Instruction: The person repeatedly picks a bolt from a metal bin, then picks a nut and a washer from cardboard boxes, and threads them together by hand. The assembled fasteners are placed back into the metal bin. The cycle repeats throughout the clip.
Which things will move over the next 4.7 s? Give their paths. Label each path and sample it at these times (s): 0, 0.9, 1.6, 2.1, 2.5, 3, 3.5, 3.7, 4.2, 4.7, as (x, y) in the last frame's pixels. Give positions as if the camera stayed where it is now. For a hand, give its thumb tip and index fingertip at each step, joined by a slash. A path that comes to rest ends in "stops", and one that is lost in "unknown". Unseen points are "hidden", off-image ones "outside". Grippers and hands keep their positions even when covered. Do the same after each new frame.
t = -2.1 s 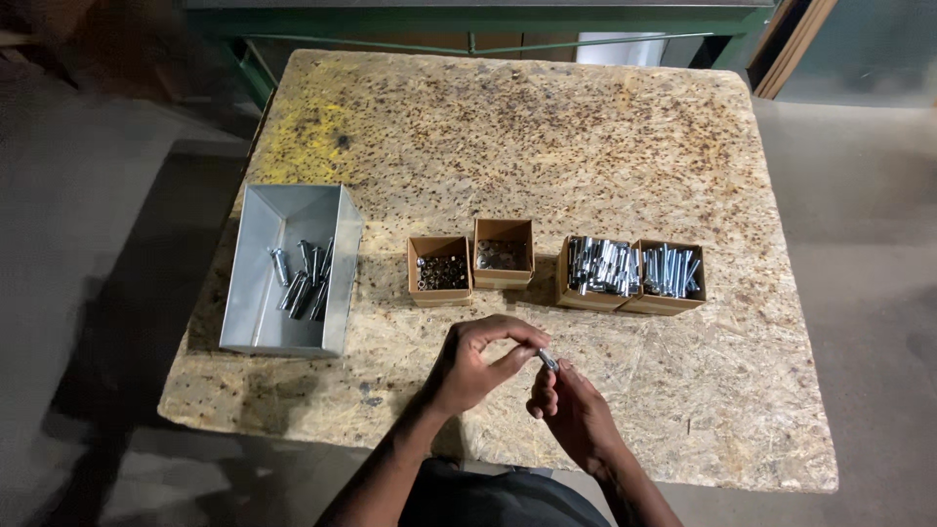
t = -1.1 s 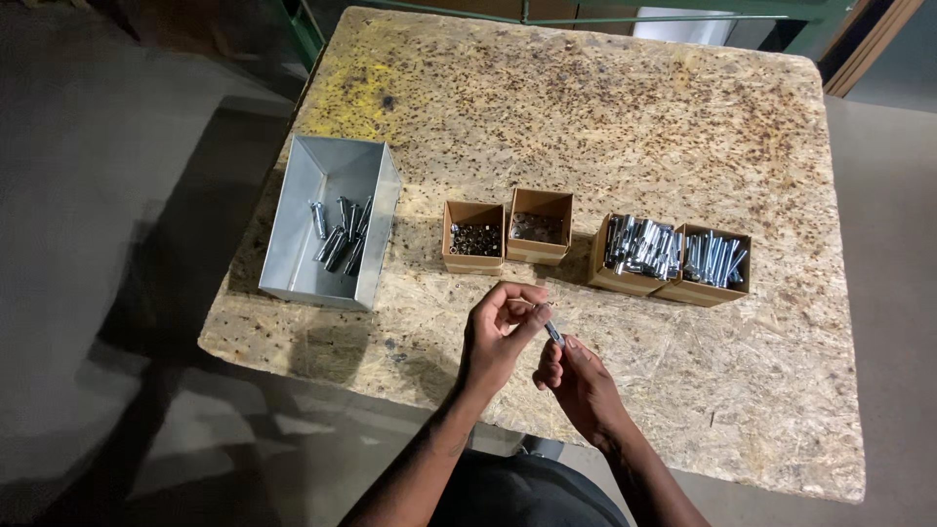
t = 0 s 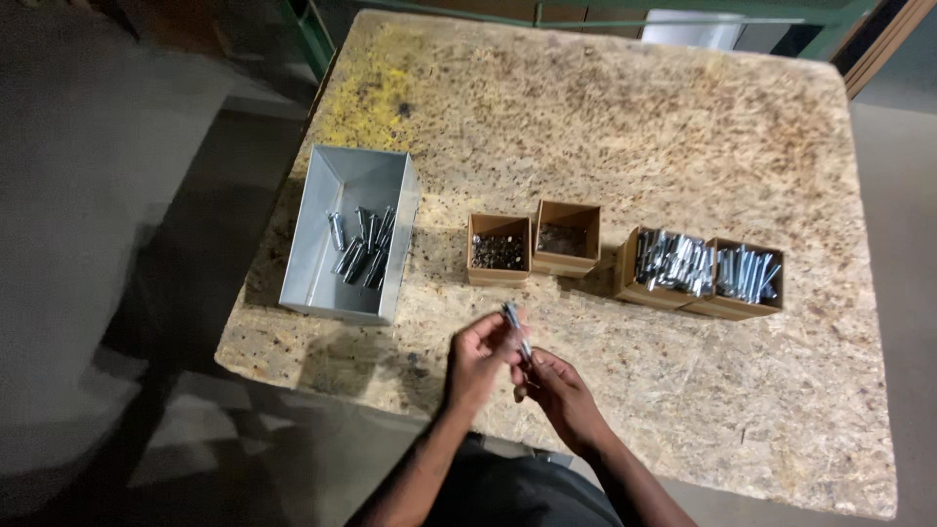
steel anchor bolt: (518, 332) (355, 257) hidden hidden hidden hidden hidden hidden hidden hidden
steel anchor bolt: hidden hidden hidden (743, 284) (696, 321) (682, 304) (687, 308) (674, 332) (639, 341) (642, 359)
shiny metal sleeve: hidden hidden hidden hidden hidden (670, 261) (689, 298) hidden hidden hidden
left hand: (524, 333)/(525, 312) (353, 258)/(353, 259) (489, 254)/(489, 235) (653, 282)/(669, 241) (653, 274)/(680, 243) (663, 275)/(685, 248) (682, 306)/(701, 278) (681, 326)/(692, 317) (569, 228)/(577, 225) (553, 229)/(555, 238)
right hand: (536, 357)/(511, 368) (562, 349)/(547, 345) (724, 289)/(734, 282) (753, 307)/(766, 303) (701, 347)/(712, 343) (688, 328)/(700, 326) (691, 320)/(700, 317) (678, 328)/(680, 325) (643, 357)/(639, 342) (647, 371)/(643, 354)

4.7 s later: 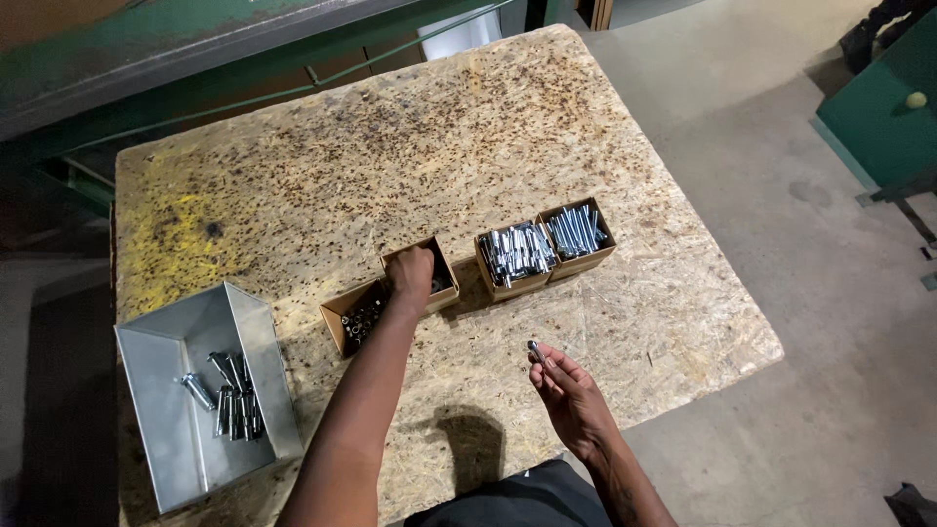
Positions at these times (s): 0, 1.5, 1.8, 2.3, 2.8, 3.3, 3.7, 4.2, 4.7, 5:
steel anchor bolt: (537, 354) (492, 357) (491, 362) (490, 371) (485, 373) (470, 379) (466, 376) (450, 383) (430, 390) (426, 391)
flat metal washer: hidden (476, 352) (486, 354) (485, 365) (480, 367) (466, 372) (454, 372) (439, 378) (430, 382) (426, 383)
small hex nut: hidden hidden hidden hidden (404, 308) (448, 378) (437, 381) (417, 389) (400, 393) (396, 393)
left hand: (418, 271)/(424, 277) (465, 344)/(466, 341) (393, 318)/(394, 319) (385, 307)/(394, 311) (402, 309)/(403, 300) (452, 386)/(452, 372) (446, 401)/(448, 366) (404, 391)/(426, 373) (393, 396)/(404, 380) (390, 402)/(393, 391)
right hand: (545, 364)/(537, 348) (498, 365)/(492, 349) (495, 370)/(490, 354) (495, 382)/(490, 368) (492, 383)/(487, 370) (483, 386)/(478, 369) (475, 389)/(468, 372) (460, 393)/(452, 377) (450, 395)/(442, 380) (444, 396)/(436, 384)

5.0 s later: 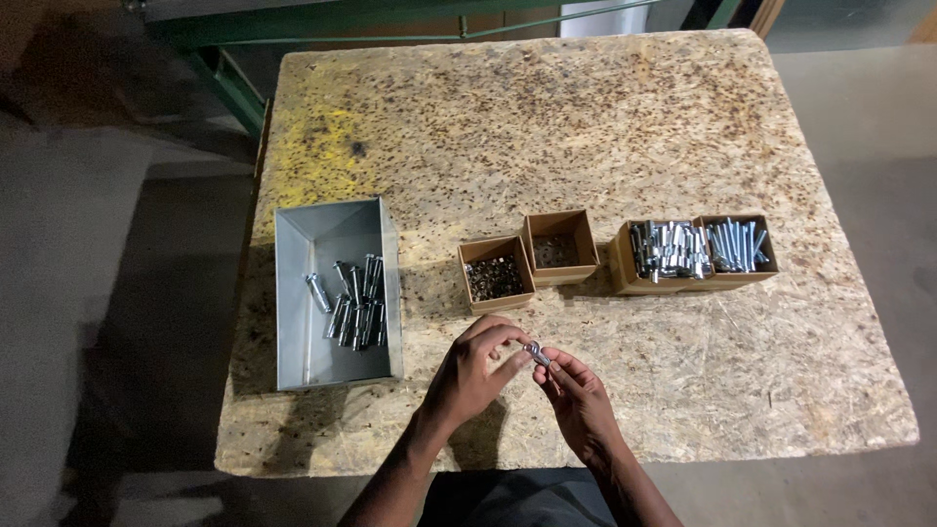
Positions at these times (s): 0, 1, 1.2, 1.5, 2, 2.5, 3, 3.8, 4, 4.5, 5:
steel anchor bolt: (540, 357) (302, 314) (315, 325) (318, 332) (324, 344) stops
steel anchor bolt: hidden hidden hidden hidden (725, 257) (759, 270) (744, 293) (755, 297) (760, 300) (705, 324) (660, 363)
shiny metal sleeve: hidden hidden hidden hidden hidden hidden hidden (711, 280) (709, 289) (698, 321) hidden
left hand: (525, 355)/(527, 346) (313, 309)/(307, 309) (309, 307)/(301, 303) (353, 293)/(357, 279) (640, 271)/(646, 261) (659, 264)/(685, 248) (671, 268)/(694, 254) (695, 290)/(708, 278) (694, 297)/(705, 285) (699, 324)/(702, 310) (586, 237)/(580, 241)
right hand: (551, 368)/(543, 354) (629, 343)/(608, 342) (697, 308)/(700, 303) (703, 271)/(716, 246) (706, 259)/(711, 253) (794, 284)/(792, 277) (778, 309)/(774, 300) (798, 311)/(794, 299) (802, 313)/(797, 300) (721, 333)/(706, 319) (670, 362)/(667, 365)

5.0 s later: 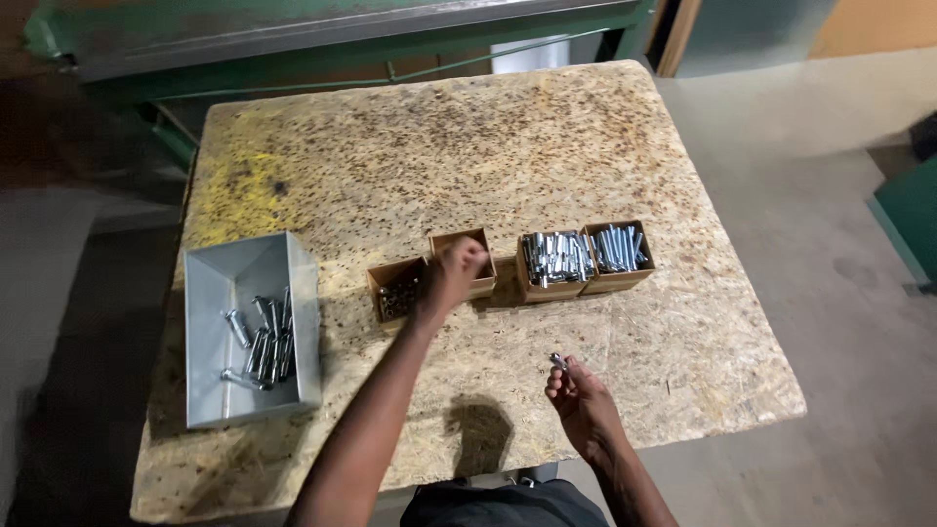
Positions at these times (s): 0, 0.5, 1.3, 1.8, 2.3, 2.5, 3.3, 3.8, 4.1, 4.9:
steel anchor bolt: (561, 365) (563, 382) (541, 359) (535, 336) (523, 340) (513, 340) (500, 338) (499, 352) (504, 350) (507, 357)
flat metal washer: hidden hidden hidden (519, 319) (503, 323) (494, 326) (496, 329) (497, 343) (500, 342) (504, 348)
left hand: (483, 254)/(479, 258) (483, 261)/(484, 266) (481, 257)/(476, 271) (515, 328)/(518, 316) (504, 336)/(503, 323) (494, 334)/(491, 321) (430, 295)/(429, 278) (408, 300)/(420, 302) (414, 294)/(419, 294) (416, 293)/(425, 295)
right hand: (570, 363)/(567, 366) (577, 391)/(571, 388) (562, 372)/(549, 366) (556, 349)/(539, 343) (542, 345)/(524, 338) (532, 343)/(513, 338) (512, 345)/(502, 339) (507, 355)/(501, 357) (511, 357)/(503, 355) (514, 365)/(506, 361)

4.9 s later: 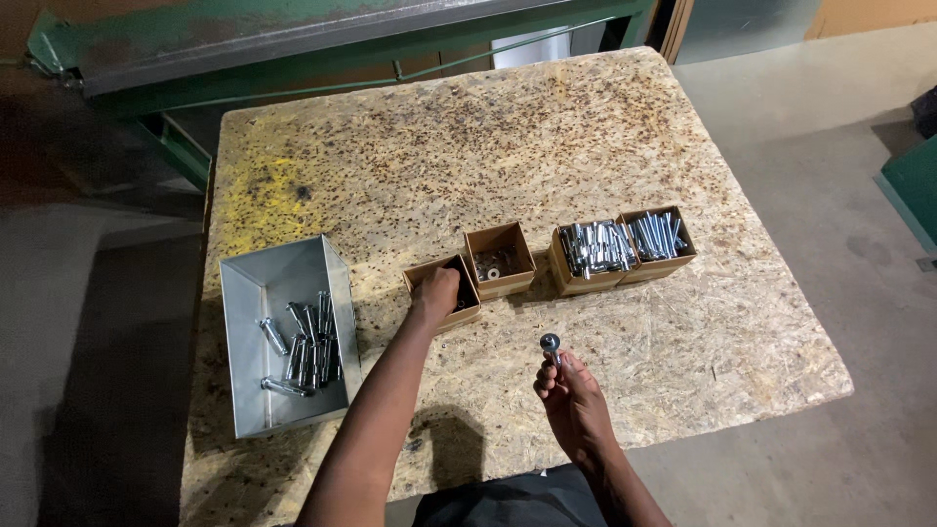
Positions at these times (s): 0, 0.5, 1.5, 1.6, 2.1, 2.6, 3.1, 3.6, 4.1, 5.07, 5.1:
steel anchor bolt: (553, 351) (547, 359) (527, 346) (527, 346) (520, 350) (505, 353) (493, 360) (477, 365) (459, 382) (269, 351) (271, 350)
flat metal washer: (549, 343) (543, 352) (517, 338) (516, 340) (509, 346) (492, 349) (484, 353) (467, 359) hidden hidden hidden
small hex nut: hidden (474, 288) (509, 333) (507, 334) (498, 340) (481, 343) (470, 350) (455, 356) hidden hidden hidden
left hand: (444, 293)/(453, 295) (471, 294)/(474, 283) (506, 336)/(512, 327) (505, 334)/(512, 327) (494, 344)/(507, 334) (480, 349)/(486, 321) (471, 354)/(463, 345) (457, 361)/(451, 351) (437, 372)/(442, 372) (278, 351)/(277, 341) (279, 350)/(278, 340)
right hand: (561, 360)/(552, 356) (559, 365)/(551, 368) (551, 351)/(532, 347) (552, 351)/(533, 347) (546, 352)/(527, 348) (528, 355)/(509, 353) (518, 358)/(498, 356) (503, 362)/(482, 362) (479, 374)/(467, 386) (556, 369)/(545, 367) (564, 367)/(553, 365)

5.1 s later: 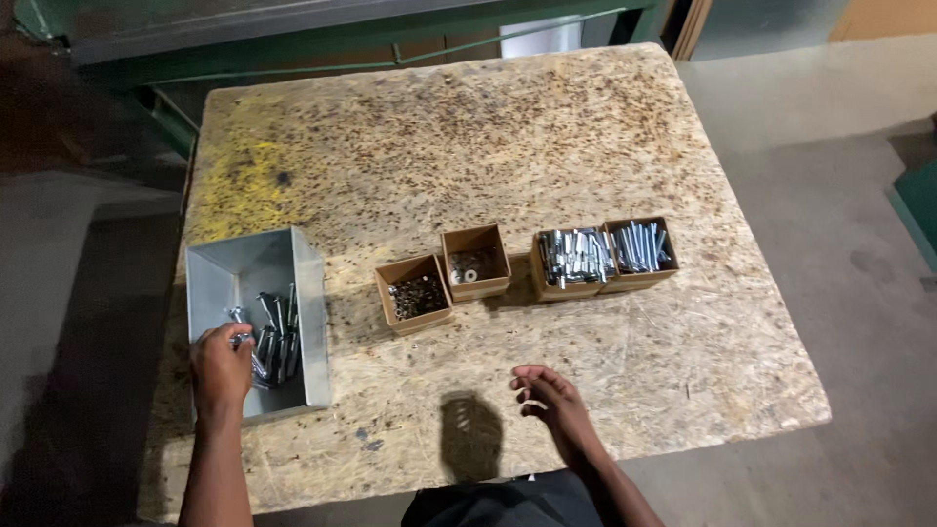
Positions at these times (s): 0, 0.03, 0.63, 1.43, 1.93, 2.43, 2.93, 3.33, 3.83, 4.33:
steel anchor bolt: hidden hidden hidden (666, 258) (660, 296) (666, 294) (673, 298) (647, 305) (634, 309) (596, 316)
shiny metal sleeve: hidden hidden hidden hidden hidden hidden (632, 247) (616, 270) (600, 282) (588, 312)
left hand: (251, 339)/(251, 328) (253, 337)/(253, 327) (353, 287)/(348, 280) (593, 297)/(594, 288) (612, 268)/(623, 219) (611, 250)/(624, 216) (625, 237)/(626, 224) (605, 258)/(592, 251) (584, 269)/(576, 262) (595, 312)/(583, 284)
right hand: (527, 376)/(517, 373) (535, 375)/(525, 371) (657, 281)/(662, 268) (665, 269)/(668, 261) (680, 312)/(686, 307) (683, 311)/(690, 305) (696, 317)/(701, 311) (677, 325)/(681, 319) (662, 324)/(665, 318) (613, 324)/(598, 308)

